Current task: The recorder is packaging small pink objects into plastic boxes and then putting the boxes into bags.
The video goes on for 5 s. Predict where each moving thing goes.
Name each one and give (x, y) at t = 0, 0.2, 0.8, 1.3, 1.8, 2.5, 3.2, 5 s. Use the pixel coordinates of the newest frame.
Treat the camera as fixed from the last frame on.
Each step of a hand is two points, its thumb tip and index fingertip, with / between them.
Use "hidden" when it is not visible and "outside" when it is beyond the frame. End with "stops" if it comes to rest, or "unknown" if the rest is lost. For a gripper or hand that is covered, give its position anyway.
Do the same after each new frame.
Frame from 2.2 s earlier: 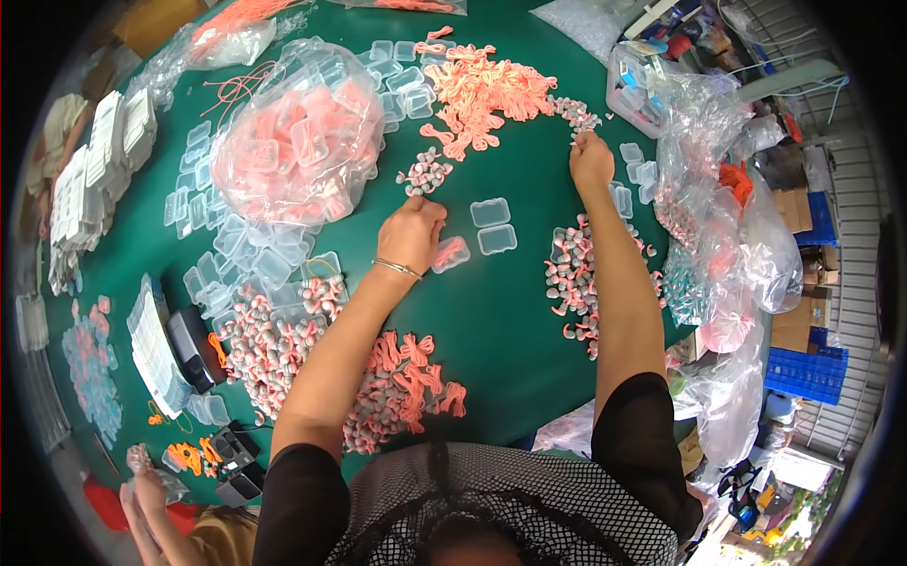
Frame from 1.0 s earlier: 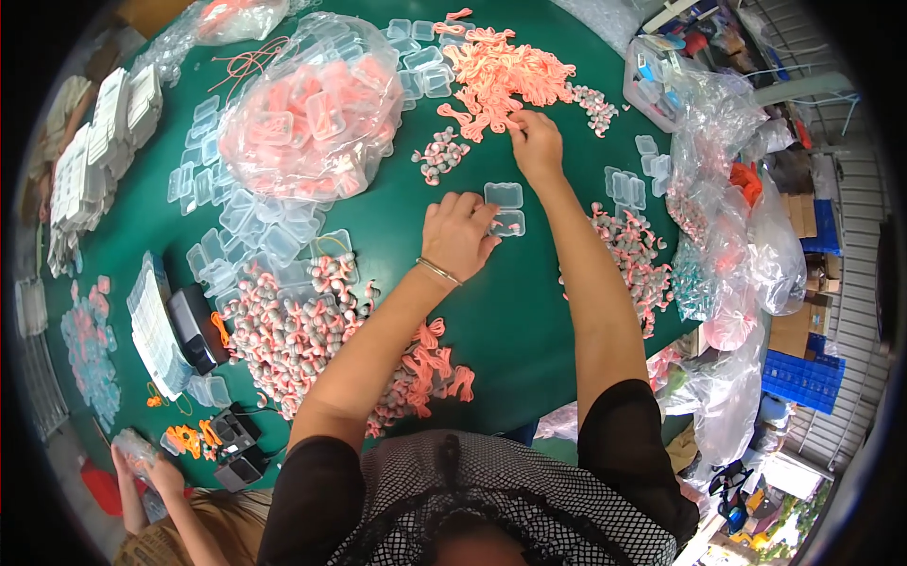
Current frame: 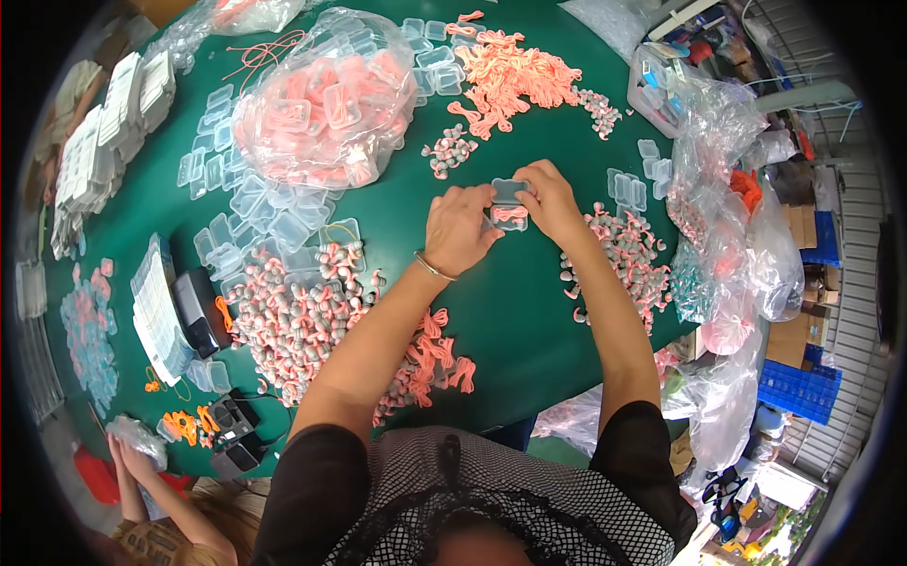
clear hinged plastic box: (509, 207) (508, 215) (507, 212) (499, 227) stops
clear hinged plastic box: (629, 191) (629, 191) (629, 191) (629, 184) (517, 184) stops
pink cord bundle: (509, 214) (506, 215) (503, 220) (499, 224) stops
left hand: (497, 234)/(500, 199) (494, 229)/(497, 195) (495, 217)/(495, 204) (489, 240)/(490, 218) (444, 183)/(439, 172) (449, 196)/(451, 188) (503, 197)/(510, 193) (503, 208)/(510, 183)
right hand: (521, 193)/(517, 178) (522, 214)/(519, 197) (508, 222)/(509, 204) (637, 191)/(636, 176) (532, 190)/(521, 180) (589, 129)/(597, 128) (527, 208)/(523, 202) (536, 202)/(529, 193)

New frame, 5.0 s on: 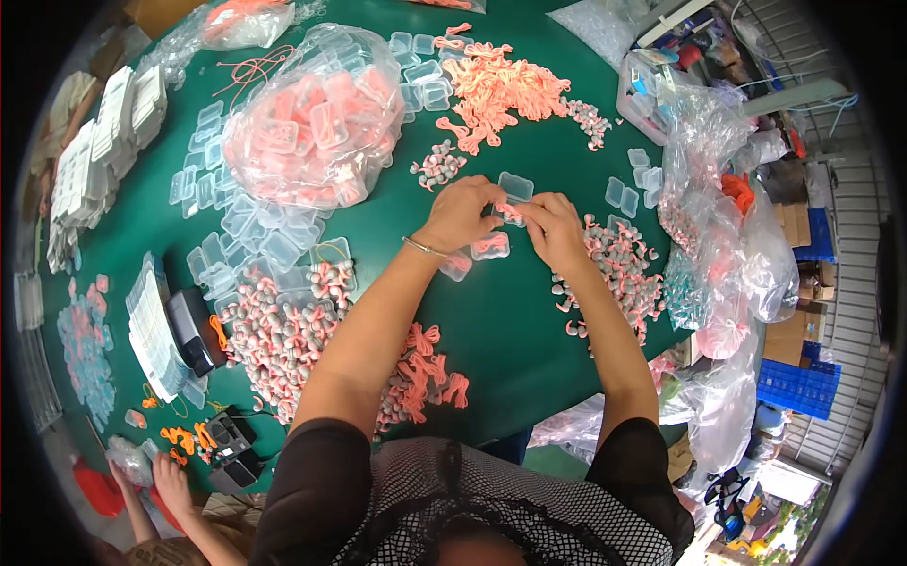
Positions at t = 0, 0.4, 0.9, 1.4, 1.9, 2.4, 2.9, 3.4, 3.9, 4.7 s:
clear hinged plastic box: (513, 198) (517, 199) (509, 208) (491, 244) (504, 234) (381, 156) hidden hidden hidden hidden
left hand: (495, 223)/(502, 198) (500, 224)/(508, 185) (499, 209)/(500, 196) (465, 275)/(481, 224) (500, 211)/(495, 207) (351, 113)/(341, 94) (360, 95)/(332, 69) (422, 151)/(428, 136) (429, 396)/(433, 388) (417, 458)/(421, 453)
right hand: (529, 216)/(521, 207) (528, 196)/(529, 178) (514, 215)/(513, 198) (496, 256)/(494, 219) (496, 233)/(505, 217) (497, 251)/(504, 229) (495, 261)/(498, 241) (512, 245)/(514, 227) (524, 235)/(528, 214) (524, 228)/(526, 207)

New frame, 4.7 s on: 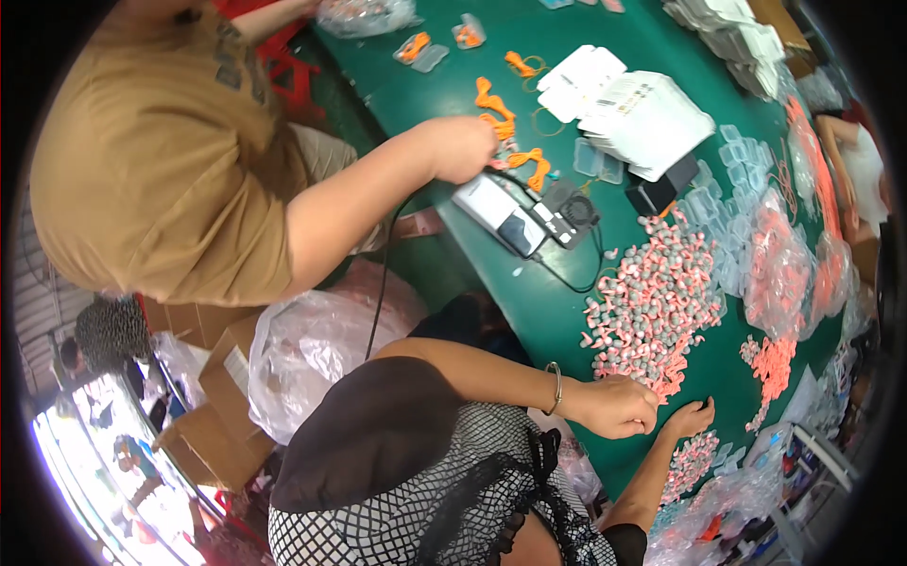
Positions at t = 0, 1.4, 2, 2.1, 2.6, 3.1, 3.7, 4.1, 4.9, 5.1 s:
long clear bag of orange and gray earplugs: hidden hidden (333, 338) (318, 349) (307, 362) (295, 377) (333, 355) (634, 333) (674, 280) (694, 267)
large translucent plastic sack: (319, 354) (286, 403) (320, 374) (321, 373) (312, 385) (290, 399) stops
left hand: (637, 430)/(641, 431) (347, 323)/(331, 317) (356, 341)/(351, 343) (329, 356)/(321, 366) (322, 371)/(326, 370) (266, 392)/(271, 387) (232, 384)/(217, 351) (566, 356)/(613, 275) (703, 257)/(708, 252) (733, 238)/(741, 234)
right hand: (702, 403)/(712, 398) (713, 393)/(720, 389) (727, 372)/(734, 368) (726, 363)/(733, 360) (733, 366)/(740, 365) (708, 390)/(715, 389) (689, 390)/(703, 386) stops

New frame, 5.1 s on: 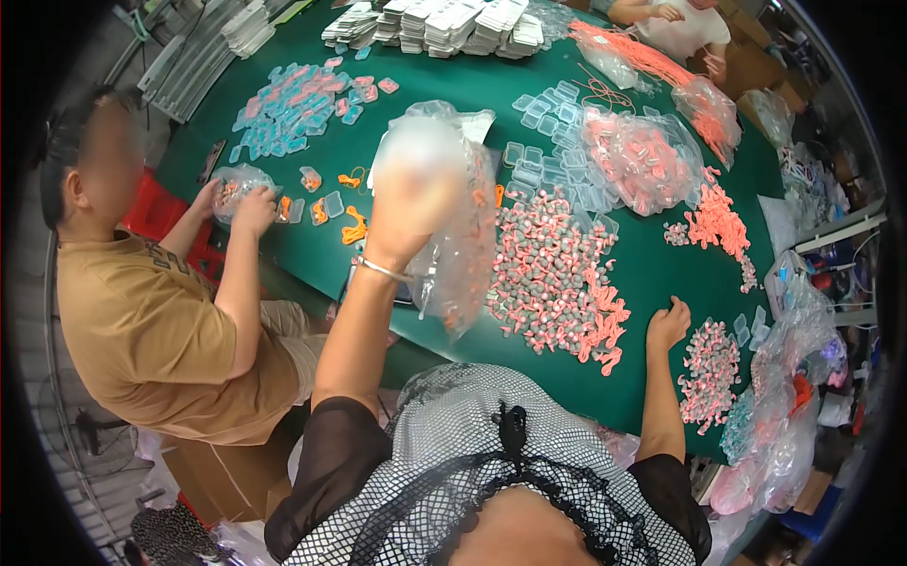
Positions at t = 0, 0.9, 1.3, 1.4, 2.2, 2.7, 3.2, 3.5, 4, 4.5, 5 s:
long clear bag of orange and gray earplugs: (442, 219) (422, 259) (507, 278) (506, 289) (515, 240) (552, 128) (537, 153) (541, 149) (534, 152) (528, 147) (528, 147)
small clear bag with a few orange earplugs: (242, 194) (242, 194) (242, 194) (242, 194) (536, 137) (592, 90) (560, 113) (567, 109) (572, 108) (568, 106) (565, 103)
left hand: (450, 182)/(459, 174) (425, 264)/(432, 256) (494, 317)/(506, 304) (503, 330)/(516, 317) (519, 269)/(517, 266) (548, 63)/(540, 65) (535, 130)/(523, 126) (529, 133)/(511, 116) (507, 166)/(491, 137) (384, 232)/(368, 213) (398, 232)/(390, 217)
right hand: (665, 311)/(674, 297) (671, 309)/(678, 295) (660, 277)/(671, 258) (628, 255)/(644, 226) (544, 153)/(554, 134) (579, 92)/(580, 81) (577, 137)/(573, 131) (583, 143)/(582, 141) (577, 140)/(596, 122) (580, 144)/(612, 125) (587, 151)/(613, 128)

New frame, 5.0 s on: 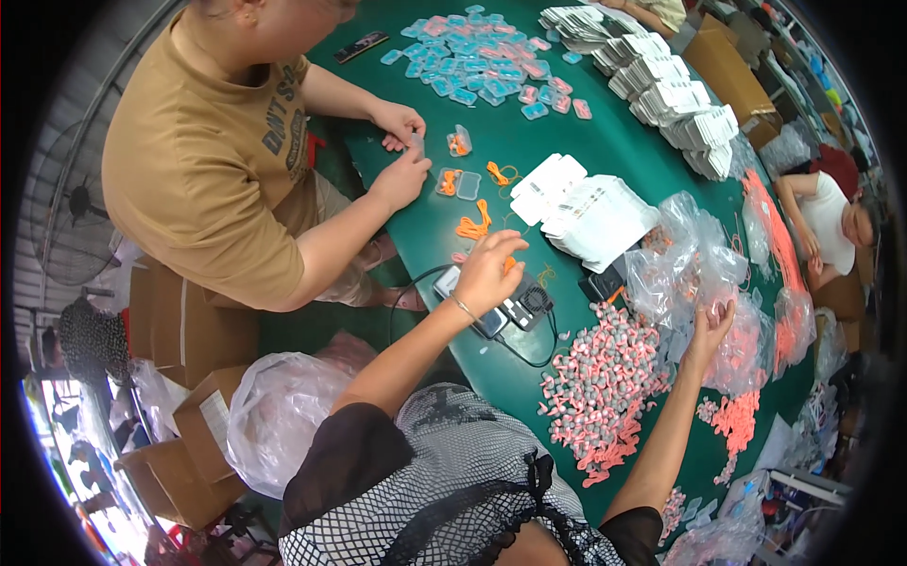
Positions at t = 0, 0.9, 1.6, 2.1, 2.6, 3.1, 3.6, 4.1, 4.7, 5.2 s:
clear hinged plastic box: hidden hidden hidden hidden hidden hidden (740, 386) (731, 380) (683, 451) (681, 444)
left hand: (520, 266)/(522, 246) (539, 281)/(545, 268) (559, 311)/(568, 302) (534, 286)/(542, 268) (556, 289)/(565, 275) (638, 377)/(644, 374) (663, 410)/(668, 409) (671, 410)/(677, 410) (690, 404)/(694, 403) (685, 397)/(687, 394)
right hand: (701, 307)/(730, 301) (698, 355)/(721, 346) (691, 403)/(709, 396) (661, 435)/(670, 429) (657, 439)/(662, 434) (653, 432)/(654, 428) (694, 421)/(701, 417) (714, 390)/(728, 379) (672, 453)/(684, 453) (699, 480)/(703, 479)

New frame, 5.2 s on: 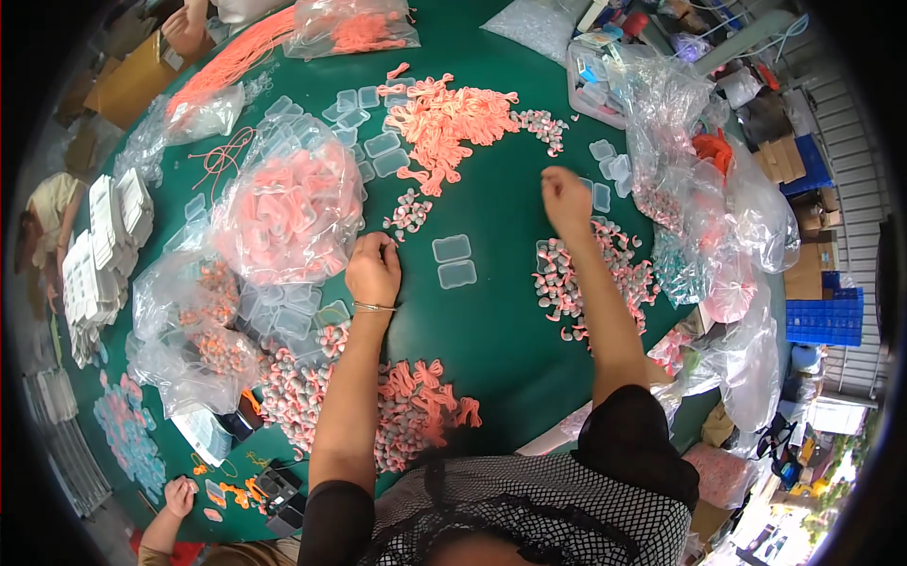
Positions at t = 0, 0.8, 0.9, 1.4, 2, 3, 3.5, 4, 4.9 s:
clear hinged plastic box: (453, 262) (453, 262) (453, 258) (453, 262) (455, 261) (460, 268) (441, 268) (440, 276) (446, 314)
left hand: (390, 243)/(385, 240) (446, 271)/(442, 266) (451, 273)/(447, 268) (456, 287)/(446, 259) (455, 289)/(450, 258) (457, 275)/(453, 253) (441, 274)/(431, 265) (445, 285)/(433, 273) (453, 326)/(444, 314)
right hand: (543, 181)/(543, 172) (486, 253)/(490, 247) (466, 272)/(471, 267) (462, 192)/(467, 184) (485, 259)/(479, 252) (468, 274)/(463, 256) (448, 273)/(445, 259) (452, 286)/(445, 266) (459, 317)/(451, 303)

